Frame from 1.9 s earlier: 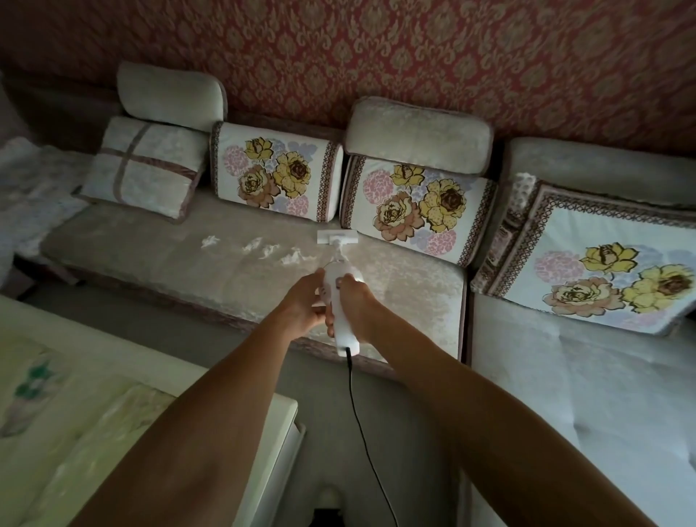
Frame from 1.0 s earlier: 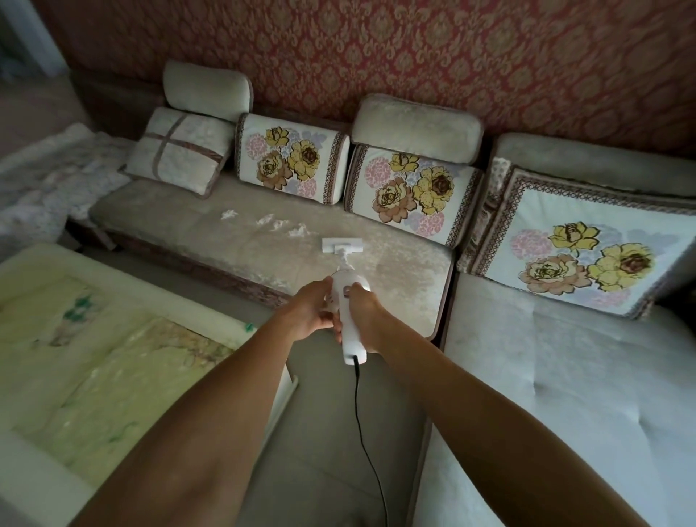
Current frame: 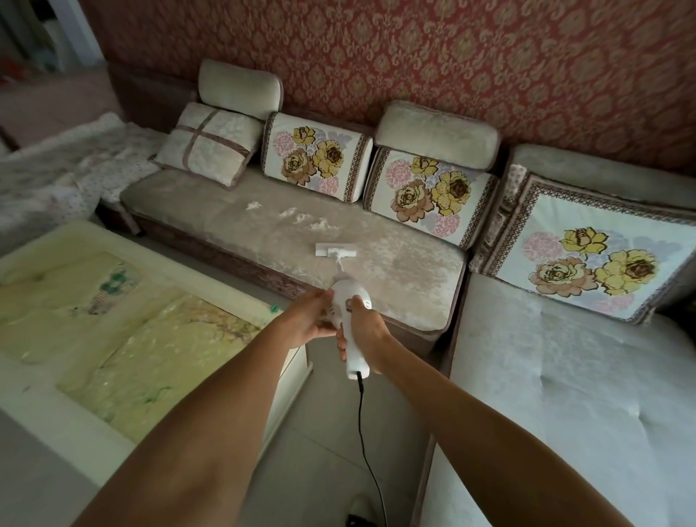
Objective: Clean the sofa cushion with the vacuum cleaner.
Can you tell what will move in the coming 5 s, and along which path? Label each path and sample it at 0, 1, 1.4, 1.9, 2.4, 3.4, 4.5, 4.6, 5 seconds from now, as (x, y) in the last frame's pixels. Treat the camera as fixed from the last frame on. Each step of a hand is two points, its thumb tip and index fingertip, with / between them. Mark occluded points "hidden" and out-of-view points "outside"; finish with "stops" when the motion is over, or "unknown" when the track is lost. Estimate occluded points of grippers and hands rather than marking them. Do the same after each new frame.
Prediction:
white corded stick vacuum cleaner: (348, 296) (371, 226) (373, 215) (357, 211) (328, 198) (288, 167) (271, 152) (270, 153) (268, 168)
left hand: (338, 295)/(343, 299) (362, 231)/(367, 240) (364, 221)/(366, 230) (348, 217)/(350, 226) (319, 204)/(322, 212) (281, 169)/(284, 178) (263, 153)/(271, 160) (262, 153)/(269, 161) (260, 166)/(266, 179)
right hand: (350, 300)/(335, 326) (377, 229)/(372, 246) (381, 215)/(376, 235) (365, 210)/(361, 232) (335, 195)/(332, 215) (295, 163)/(292, 187) (275, 150)/(273, 173) (274, 151)/(272, 173) (273, 163)/(270, 186)

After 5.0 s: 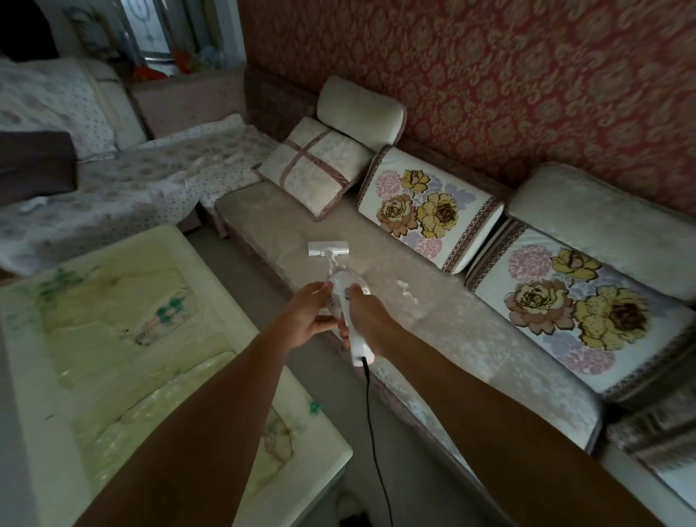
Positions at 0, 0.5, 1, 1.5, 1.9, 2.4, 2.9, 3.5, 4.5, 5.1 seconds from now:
white corded stick vacuum cleaner: (345, 286) (336, 358) (414, 371) (419, 401) (414, 445) outside outside outside (460, 386) (472, 383)
left hand: (334, 282)/(338, 293) (325, 353)/(330, 354) (396, 367)/(401, 370) (401, 391)/(406, 394) (397, 433)/(400, 433) outside outside outside (439, 379)/(448, 392) (453, 377)/(461, 384)
right hand: (353, 287)/(340, 316) (347, 369)/(330, 401) (425, 385)/(407, 412) (429, 418)/(407, 439) (425, 467)/(399, 488) outside outside outside (462, 399)/(438, 416) (479, 391)/(459, 411)

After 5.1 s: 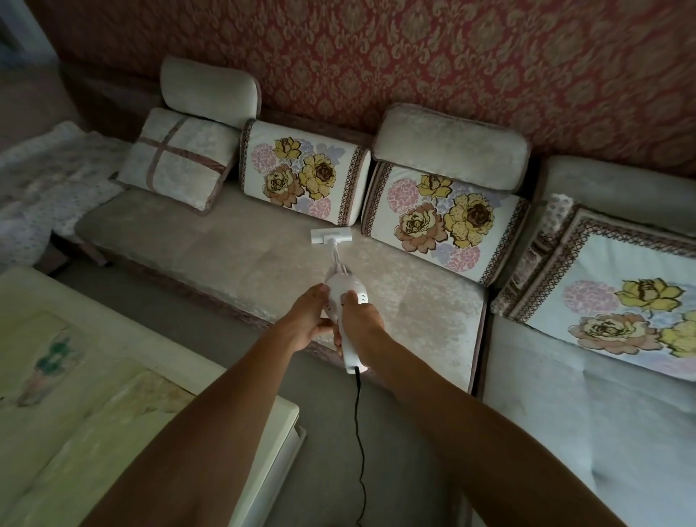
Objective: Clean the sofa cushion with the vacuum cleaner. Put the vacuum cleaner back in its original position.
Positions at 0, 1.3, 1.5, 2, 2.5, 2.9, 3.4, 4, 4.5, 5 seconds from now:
white corded stick vacuum cleaner: (345, 289) outside (319, 524) (350, 458) (390, 411) (484, 405) outside hidden hidden hidden
left hand: (329, 291)/(340, 295) (291, 526)/(308, 516) (298, 513)/(314, 502) (329, 445)/(341, 449) (370, 406)/(370, 393) (454, 421)/(469, 346) outside unknown
right hand: (348, 292)/(340, 315) outside outside (337, 487)/(326, 518) (391, 448)/(384, 458) (526, 409)/(512, 460) outside unknown

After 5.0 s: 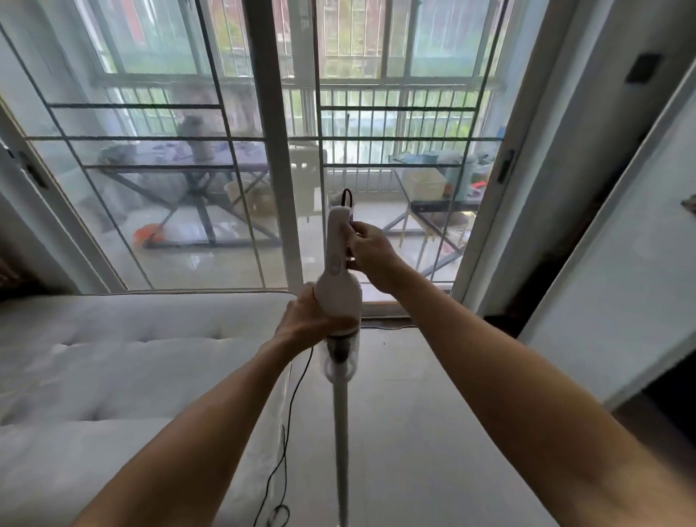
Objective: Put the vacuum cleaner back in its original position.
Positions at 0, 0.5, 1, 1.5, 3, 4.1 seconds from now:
white corded stick vacuum cleaner: (339, 304) (361, 278) (342, 229) (329, 205) (319, 195) (324, 190)
left hand: (359, 322)/(331, 290) (361, 286)/(352, 278) (338, 229)/(336, 220) (330, 207)/(323, 202) (320, 197)/(314, 195) (321, 189)/(312, 191)
right hand: (342, 225)/(333, 232) (356, 215)/(346, 226) (344, 176)/(342, 180) (324, 167)/(324, 163) (317, 166)/(323, 170) (322, 158)/(323, 169)

